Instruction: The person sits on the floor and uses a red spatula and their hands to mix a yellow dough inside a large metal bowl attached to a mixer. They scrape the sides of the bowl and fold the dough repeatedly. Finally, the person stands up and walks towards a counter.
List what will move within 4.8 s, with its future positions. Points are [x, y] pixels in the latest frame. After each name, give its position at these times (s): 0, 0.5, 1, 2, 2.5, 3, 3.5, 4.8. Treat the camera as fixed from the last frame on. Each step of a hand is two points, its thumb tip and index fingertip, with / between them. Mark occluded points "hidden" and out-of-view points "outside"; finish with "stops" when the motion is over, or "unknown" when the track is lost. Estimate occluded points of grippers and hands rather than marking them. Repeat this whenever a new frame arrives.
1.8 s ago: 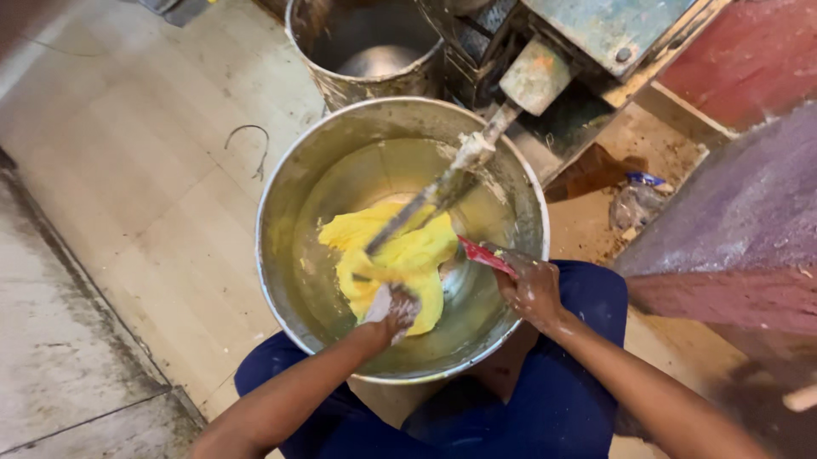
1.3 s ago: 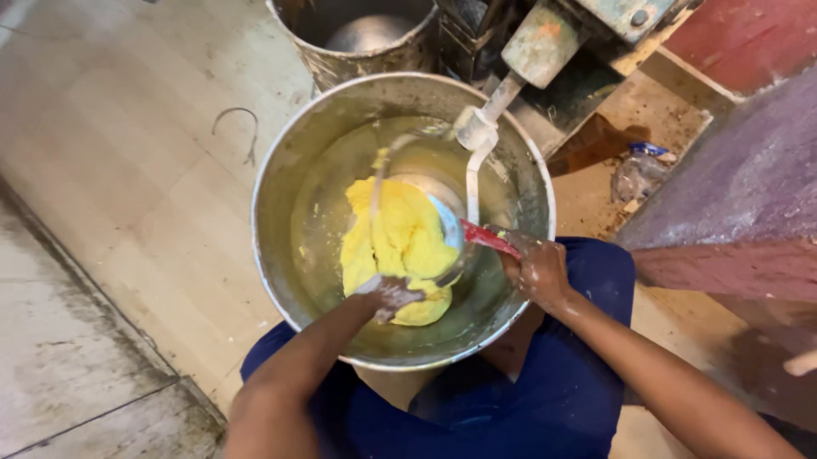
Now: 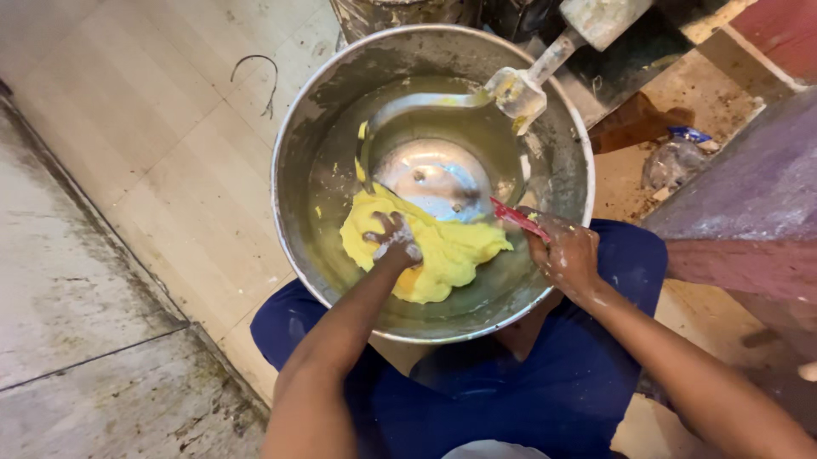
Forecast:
red plastic spatula: [517, 218] [528, 216] [518, 214] [525, 213] [521, 201] [526, 211] stops
yellow dough: [421, 249] [419, 256] [403, 259] [389, 243] [376, 213] [381, 217] [403, 211] [404, 225]
left hand: [419, 261]/[395, 215] [378, 264]/[385, 234] [324, 207]/[322, 192] [345, 265]/[355, 255] [390, 184]/[367, 170] [357, 192]/[364, 193] [375, 231]/[355, 206] [417, 284]/[415, 268]

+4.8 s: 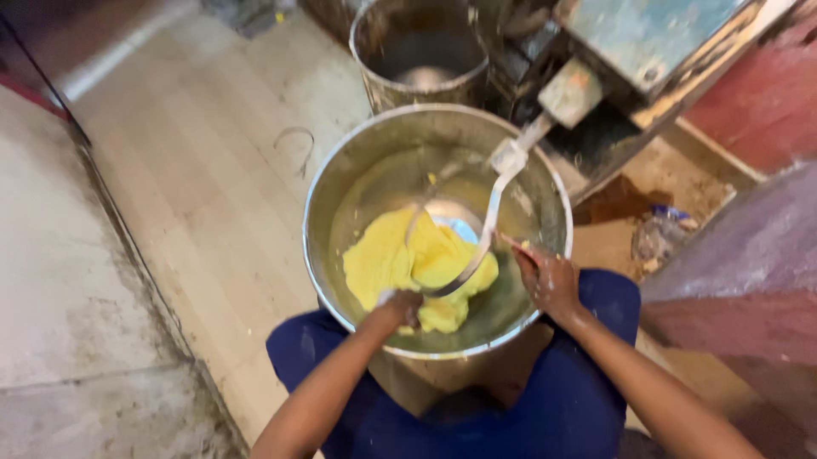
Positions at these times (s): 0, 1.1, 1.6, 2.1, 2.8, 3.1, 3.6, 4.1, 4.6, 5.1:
red plastic spatula: [517, 247] [513, 249] [515, 247] [510, 248] [511, 249] [486, 238] [417, 261] [465, 339] [380, 325] [346, 210]
yellow dough: [411, 265] [405, 270] [400, 273] [404, 269] [401, 249] [394, 250] stops
left hand: [420, 326]/[418, 311] [413, 323]/[463, 295] [389, 322]/[407, 318] [392, 288]/[392, 242] [379, 263]/[373, 261] [449, 273]/[444, 249] [407, 250]/[417, 247] [350, 225]/[344, 214] [334, 209]/[332, 194] [318, 194]/[321, 184]
right hand: [517, 255]/[515, 246] [518, 259]/[515, 247] [519, 258]/[515, 242] [518, 257]/[515, 242] [512, 257]/[509, 241] [483, 267]/[485, 270] [428, 281]/[406, 235] [471, 340]/[463, 339] [388, 332]/[381, 322] [334, 212]/[338, 216]

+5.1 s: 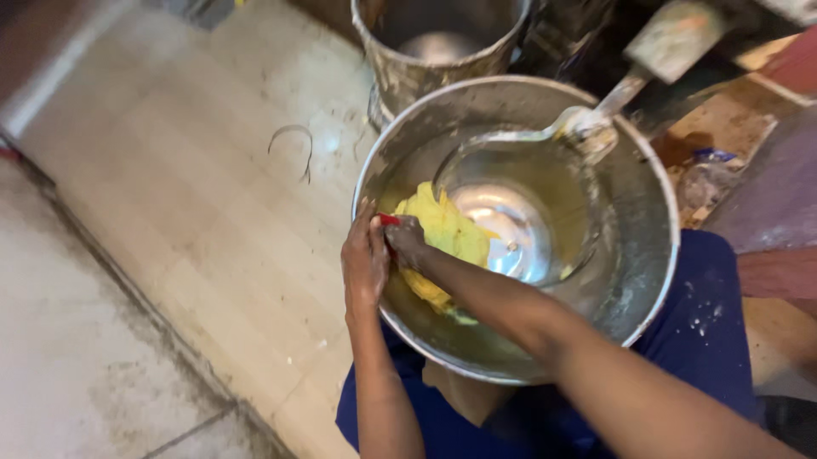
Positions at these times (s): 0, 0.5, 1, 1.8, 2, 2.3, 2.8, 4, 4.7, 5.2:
red plastic spatula: [387, 223] [541, 330] [470, 339] [499, 308] [598, 254] [627, 266] [634, 257] [618, 258] [621, 254] [624, 251]
yellow dough: [442, 236] [442, 236] [442, 236] [442, 236] [442, 236] [544, 324] [523, 319] [506, 323] [497, 303] [463, 269]
left hand: [377, 221]/[372, 207] [415, 239]/[391, 212] [407, 233]/[388, 212] [407, 239]/[393, 225] [472, 268]/[442, 242] [520, 328]/[492, 264] [471, 299]/[435, 258] [453, 306]/[433, 267] [438, 291]/[426, 271] [439, 270]/[435, 266]
right hand: [375, 229]/[379, 231] [552, 342]/[528, 335] [479, 336]/[470, 328] [495, 316]/[492, 305] [590, 265]/[575, 247] [626, 273]/[613, 255] [640, 266]/[626, 238] [624, 266]/[613, 246] [631, 267]/[615, 242] [633, 267]/[617, 239]

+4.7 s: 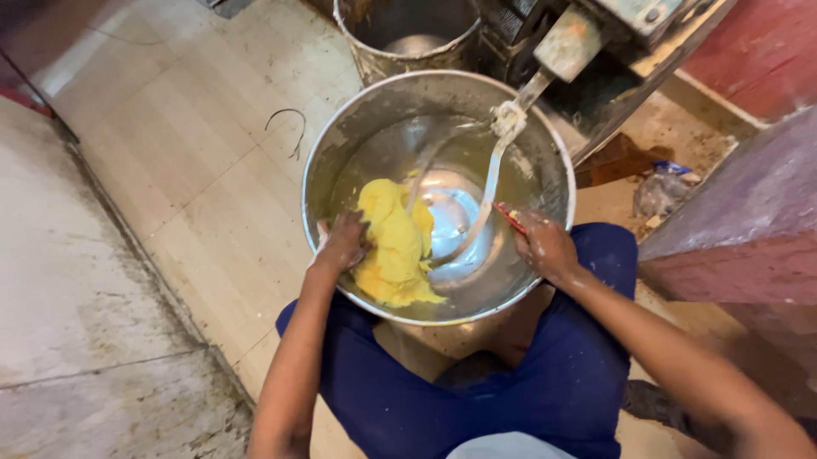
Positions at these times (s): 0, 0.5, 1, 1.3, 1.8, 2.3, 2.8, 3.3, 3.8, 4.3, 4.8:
red plastic spatula: [511, 221] [512, 217] [511, 222] [514, 224] [515, 230] [504, 231] [490, 240] [485, 249] [482, 256] [486, 240] [422, 185]
yellow dough: [393, 245] [389, 226] [423, 259] stops
left hand: [374, 250]/[367, 232] [387, 239]/[385, 236] [374, 238]/[373, 236] [367, 230]/[365, 228] [365, 234]/[355, 228] [367, 257]/[360, 251] [371, 258]/[361, 254] [371, 262]/[362, 254] [370, 260]/[362, 251] [370, 262]/[365, 259] [423, 223]/[413, 188]
right hand: [517, 232]/[506, 209] [518, 232]/[507, 207] [517, 233]/[504, 210] [514, 234]/[504, 212] [512, 236]/[510, 224] [506, 239]/[499, 223] [501, 252]/[488, 236] [499, 261]/[479, 241] [493, 261]/[470, 248] [495, 252]/[472, 233] [419, 204]/[418, 176]

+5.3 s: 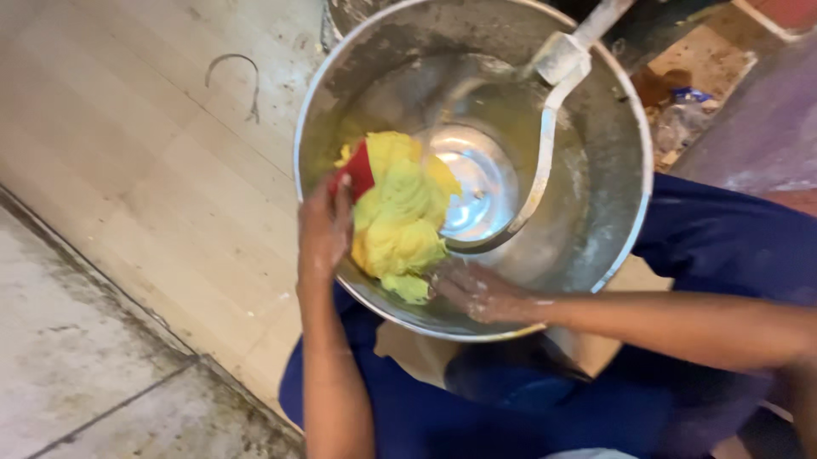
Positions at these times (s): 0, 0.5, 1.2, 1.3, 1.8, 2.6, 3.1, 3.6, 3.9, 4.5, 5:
red plastic spatula: [356, 171] [363, 181] [363, 182] [360, 181] [359, 178] [339, 162] [347, 163] [347, 158] [345, 160] [363, 170] [347, 174]
yellow dough: [401, 212] [402, 203] [428, 210] [428, 210] [435, 202] [440, 220] [415, 216] [409, 223] [414, 215] [426, 221] [429, 218]
left hand: [347, 179]/[349, 173] [355, 189]/[358, 178] [357, 187]/[356, 179] [356, 188]/[356, 180] [356, 184]/[358, 177] [333, 174]/[334, 165] [342, 172]/[341, 162] [344, 169]/[343, 162] [340, 170]/[339, 164] [359, 180]/[351, 177] [343, 186]/[341, 182]
right hand: [438, 293]/[429, 282] [393, 239]/[411, 219] [500, 270]/[505, 290] [517, 289]/[501, 290] [432, 237]/[446, 245] [376, 190]/[380, 180] [430, 264]/[415, 248] [461, 265]/[416, 248] [395, 267]/[384, 259] [692, 315]/[699, 293] [458, 253]/[456, 240]

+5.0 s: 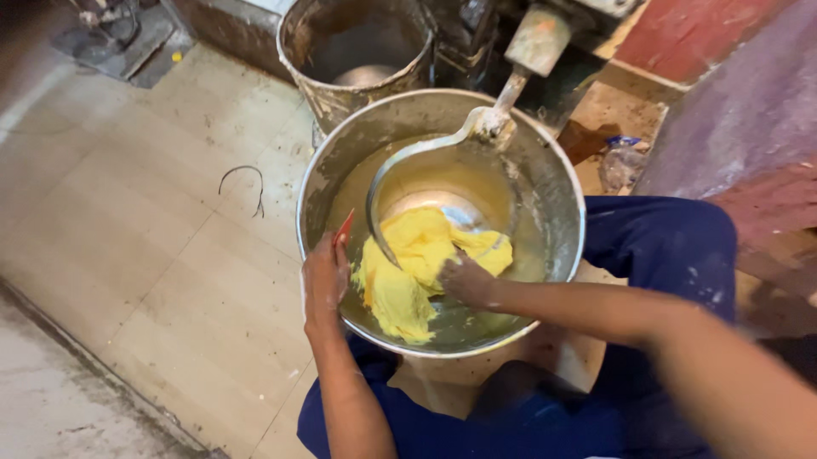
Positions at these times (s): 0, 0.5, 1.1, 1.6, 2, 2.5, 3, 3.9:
red plastic spatula: [343, 228] [333, 227] [340, 235] [311, 233] [122, 363] outside outside outside
yellow dough: [419, 263] [417, 272] [406, 275] [378, 236] [378, 236] [378, 236] [378, 236] hidden
left hand: [340, 237]/[339, 235] [333, 236]/[332, 237] [336, 245]/[335, 245] [295, 243]/[310, 246] [70, 362]/[127, 347] outside outside outside
right hand: [450, 291]/[446, 279] [449, 327]/[433, 315] [404, 287]/[406, 286] [450, 282]/[446, 282] [406, 289]/[419, 267] [236, 230]/[255, 208] outside outside

